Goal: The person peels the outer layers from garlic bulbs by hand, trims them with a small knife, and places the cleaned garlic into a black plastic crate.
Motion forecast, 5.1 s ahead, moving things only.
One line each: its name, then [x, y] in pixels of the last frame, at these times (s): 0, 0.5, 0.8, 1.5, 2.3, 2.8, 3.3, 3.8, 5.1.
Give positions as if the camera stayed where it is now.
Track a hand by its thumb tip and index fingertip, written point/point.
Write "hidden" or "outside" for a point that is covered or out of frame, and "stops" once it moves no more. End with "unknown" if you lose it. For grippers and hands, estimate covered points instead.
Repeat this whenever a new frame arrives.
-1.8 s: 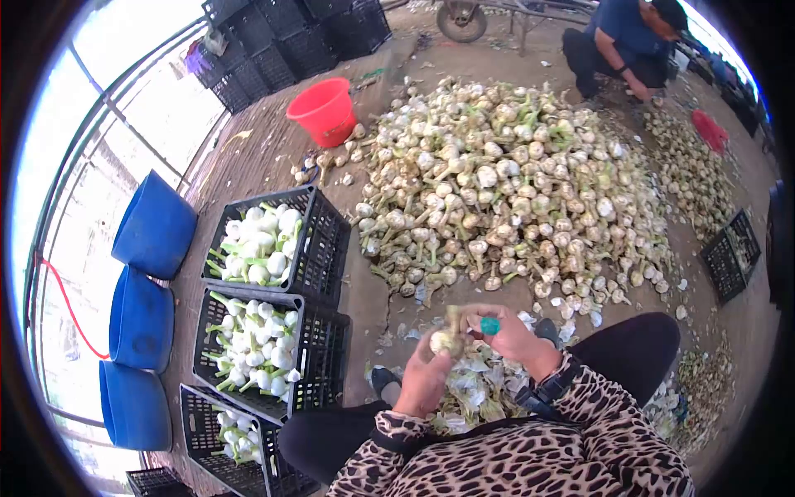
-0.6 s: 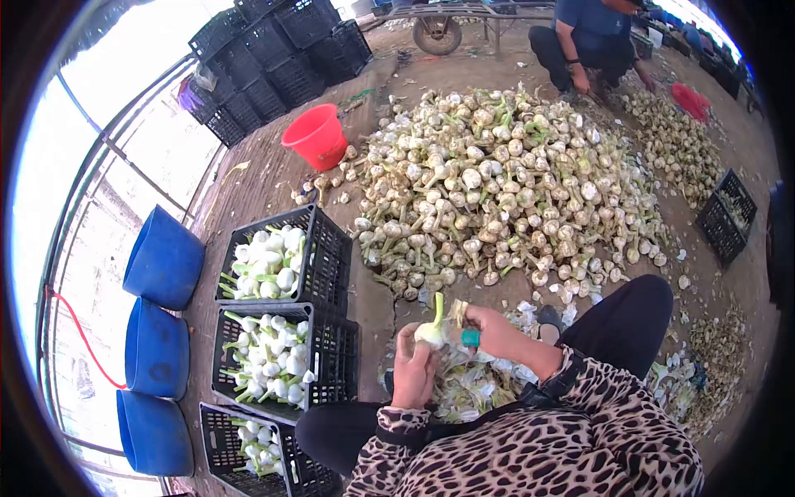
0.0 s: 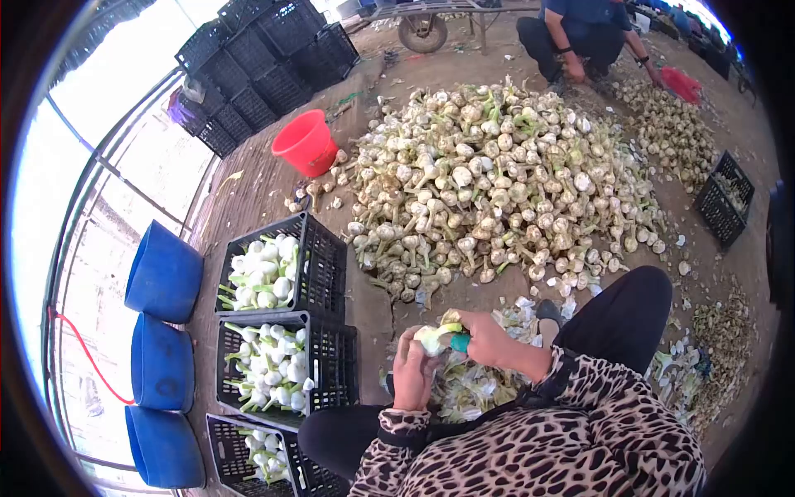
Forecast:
small knife with teal handle: [458, 342] [461, 337] [470, 342] [465, 350] [445, 347] [442, 348] [439, 349] [432, 359] hidden
garlic bulb with stalk: [431, 339] [434, 343] [434, 351] [419, 344] [429, 350] [439, 364] [422, 357] [415, 356] hidden
left hand: [413, 338]/[423, 327] [414, 336]/[435, 333] [416, 348]/[433, 331] [411, 350]/[415, 332] [420, 355]/[423, 337] [442, 379]/[433, 343] [430, 369]/[409, 342] [426, 368]/[406, 337] [422, 332]/[416, 324]
right hand: [443, 339]/[442, 328] [445, 334]/[443, 338] [449, 342]/[443, 341] [455, 346]/[453, 330] [449, 341]/[441, 328] [490, 328]/[487, 318] [432, 350]/[431, 337] [432, 357]/[427, 349] [434, 285]/[435, 283]

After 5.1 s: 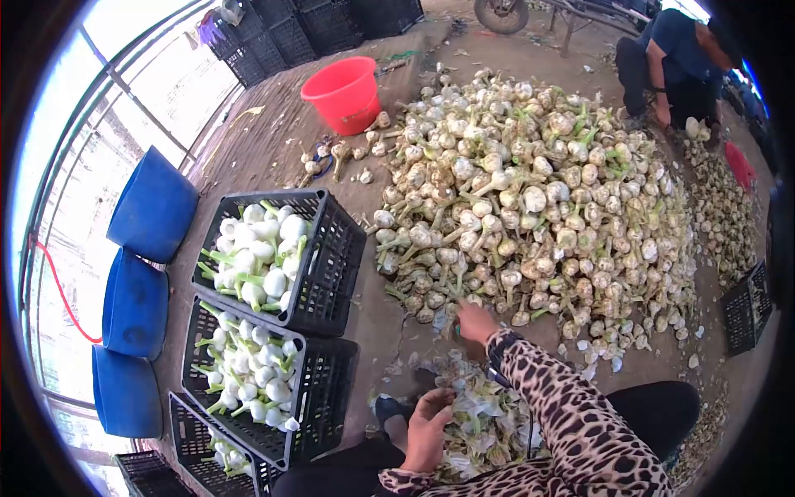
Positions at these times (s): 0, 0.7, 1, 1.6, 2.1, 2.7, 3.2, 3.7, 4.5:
small knife with teal handle: hidden [523, 424] [501, 446] [511, 458] [522, 455] [511, 470] [497, 467] [509, 445] [476, 443]
garlic bulb with stalk: [462, 317] [474, 429] [477, 449] [471, 455] [479, 461] [456, 450] [462, 459] [469, 466] hidden
left hand: [450, 408]/[444, 393] [474, 444]/[462, 412] [484, 460]/[466, 434] [442, 444]/[472, 431] [466, 466]/[481, 435] [445, 469]/[454, 434] [446, 469]/[466, 442] [471, 482]/[456, 448] [283, 441]/[304, 421]
right hand: [465, 324]/[466, 320] [510, 415]/[505, 412] [488, 443]/[484, 438] [495, 457]/[495, 436] [504, 454]/[499, 438] [509, 467]/[507, 452] [500, 459]/[501, 450] [507, 441]/[504, 431] [480, 443]/[470, 437]

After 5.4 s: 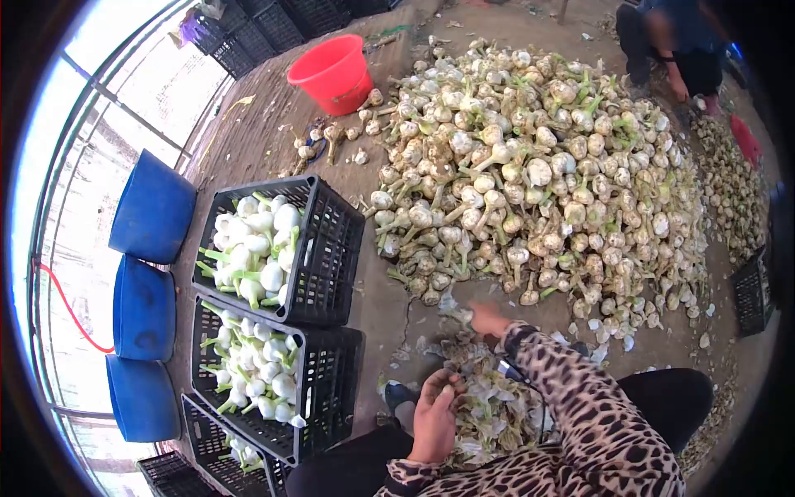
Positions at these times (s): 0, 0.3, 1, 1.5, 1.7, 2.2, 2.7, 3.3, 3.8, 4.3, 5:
small knife with teal handle: [490, 403] [491, 389] [503, 448] [518, 452] [511, 464] [565, 422] [503, 467] [486, 465] [494, 448] [501, 432] hidden
garlic bulb with stalk: [465, 318] [460, 385] [476, 445] [484, 452] [480, 455] [483, 473] [448, 441] [454, 452] [478, 474] [411, 434] hidden
left hand: [448, 388]/[446, 373] [450, 401]/[455, 373] [485, 456]/[460, 440] [467, 460]/[484, 431] [473, 455]/[484, 426] [457, 495]/[473, 447] [425, 442]/[448, 425] [459, 457]/[457, 433] [487, 494]/[478, 452] [409, 438]/[410, 420] [456, 395]/[456, 380]
right hand: [475, 320]/[467, 307] [473, 388]/[458, 358] [487, 447]/[483, 436] [501, 458]/[499, 442] [498, 459]/[504, 447] [554, 414]/[551, 398] [505, 466]/[487, 448] [492, 462]/[489, 452] [538, 412]/[531, 399] [494, 431]/[490, 420] [520, 318]/[516, 300]

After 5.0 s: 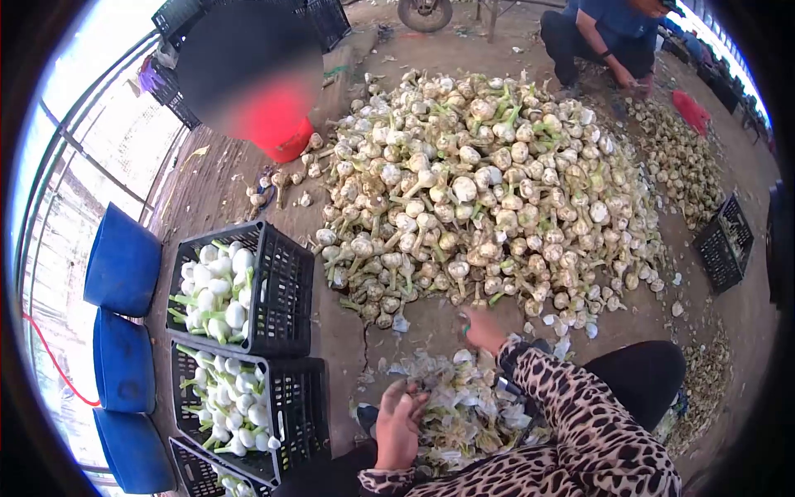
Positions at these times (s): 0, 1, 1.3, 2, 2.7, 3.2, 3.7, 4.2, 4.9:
small knife with teal handle: hidden [463, 424] [448, 441] [457, 449] [494, 445] [476, 448] [437, 464] [445, 449] [454, 432]
garlic bulb with stalk: [477, 311] [415, 424] [418, 442] [422, 449] [438, 467] [405, 449] [406, 446] [419, 463] [374, 480]
left hand: [404, 397]/[403, 384] [435, 440]/[403, 407] [442, 454]/[403, 427] [394, 429]/[436, 435] [418, 480]/[444, 438] [388, 459]/[399, 434] [395, 450]/[407, 428] [436, 481]/[410, 439] [398, 487]/[351, 462]
right hand: [467, 326]/[461, 309] [446, 424]/[445, 408] [430, 440]/[426, 431] [438, 453]/[433, 439] [469, 450]/[457, 446] [481, 439]/[477, 427] [438, 459]/[432, 449] [480, 403]/[477, 393] [450, 428]/[435, 421]

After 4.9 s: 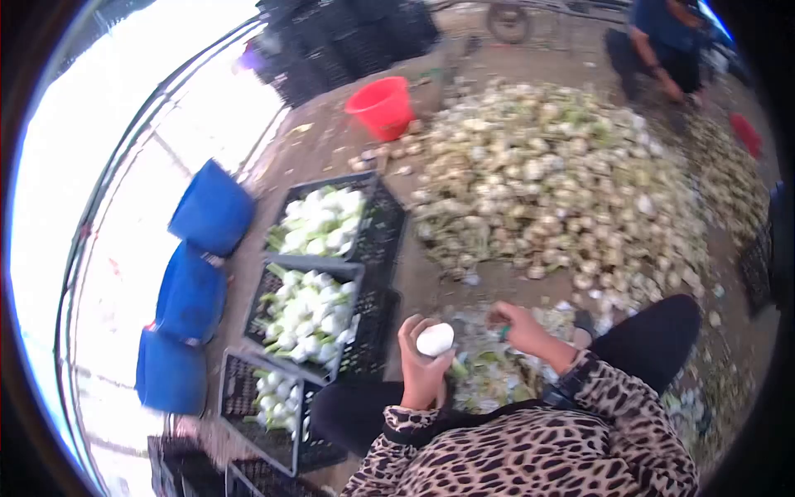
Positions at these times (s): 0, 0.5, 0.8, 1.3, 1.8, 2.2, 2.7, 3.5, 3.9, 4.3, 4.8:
small knife with teal handle: [503, 332] [517, 330] [523, 330] [511, 322] [493, 309] [495, 319] [501, 323] [528, 308] [511, 356] [493, 331] [495, 332]
garlic bulb with stalk: hidden hidden hidden [534, 274] [468, 297] [477, 320] [477, 321] [478, 324] [464, 320] [467, 327] [472, 326]
left hand: [452, 350]/[421, 318] [295, 354]/[308, 343] [457, 316]/[460, 308] [488, 317]/[491, 313] [469, 304]/[467, 291] [483, 335]/[473, 311] [470, 325]/[471, 310] [459, 325]/[481, 310] [456, 328]/[464, 310] [461, 331]/[469, 318] [465, 325]/[470, 315]
right hand: [501, 328]/[490, 316] [508, 369]/[500, 370] [522, 329]/[517, 326] [533, 283]/[528, 269] [482, 303]/[485, 288] [483, 310]/[487, 317] [488, 318]/[486, 307] [513, 300]/[506, 295] [512, 347]/[501, 330] [495, 327]/[486, 315] [494, 329]/[488, 315]

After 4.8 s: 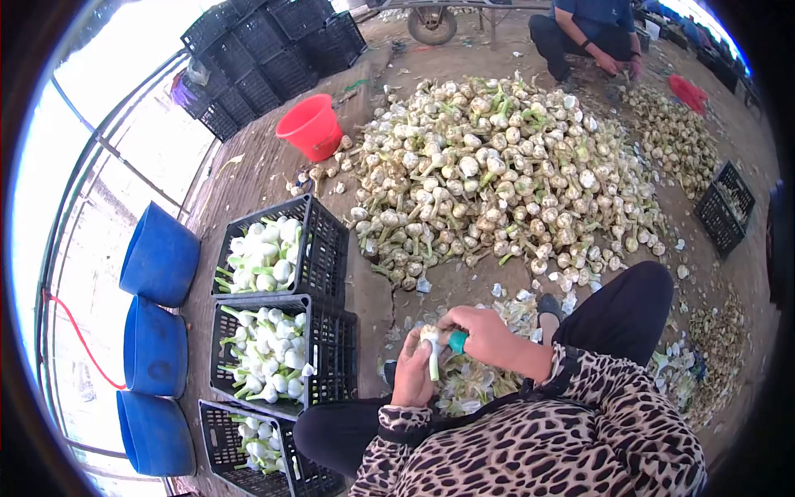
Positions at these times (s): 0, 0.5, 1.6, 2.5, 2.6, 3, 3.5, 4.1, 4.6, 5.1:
small knife with teal handle: [456, 340] [464, 328] [463, 346] [457, 355] [460, 342] [457, 355] [482, 328] [481, 328] [465, 356] [468, 368]
garlic bulb with stalk: [431, 338] [437, 347] [435, 349] [439, 350] [443, 351] [436, 349] [439, 345] [443, 343] [441, 348] [438, 353]
left hand: [423, 339]/[426, 327] [424, 346]/[437, 336] [429, 344]/[439, 334] [457, 360]/[446, 337] [456, 361]/[444, 335] [452, 357]/[431, 333] [453, 354]/[433, 332] [435, 348]/[442, 330] [422, 339]/[448, 333] [412, 344]/[447, 341]
right hand: [453, 338]/[444, 325] [460, 320]/[455, 309] [462, 345]/[453, 334] [459, 349]/[448, 340] [462, 336]/[454, 326] [455, 351]/[447, 343] [481, 325]/[476, 314] [486, 324]/[475, 315] [460, 351]/[455, 338] [457, 366]/[459, 348]

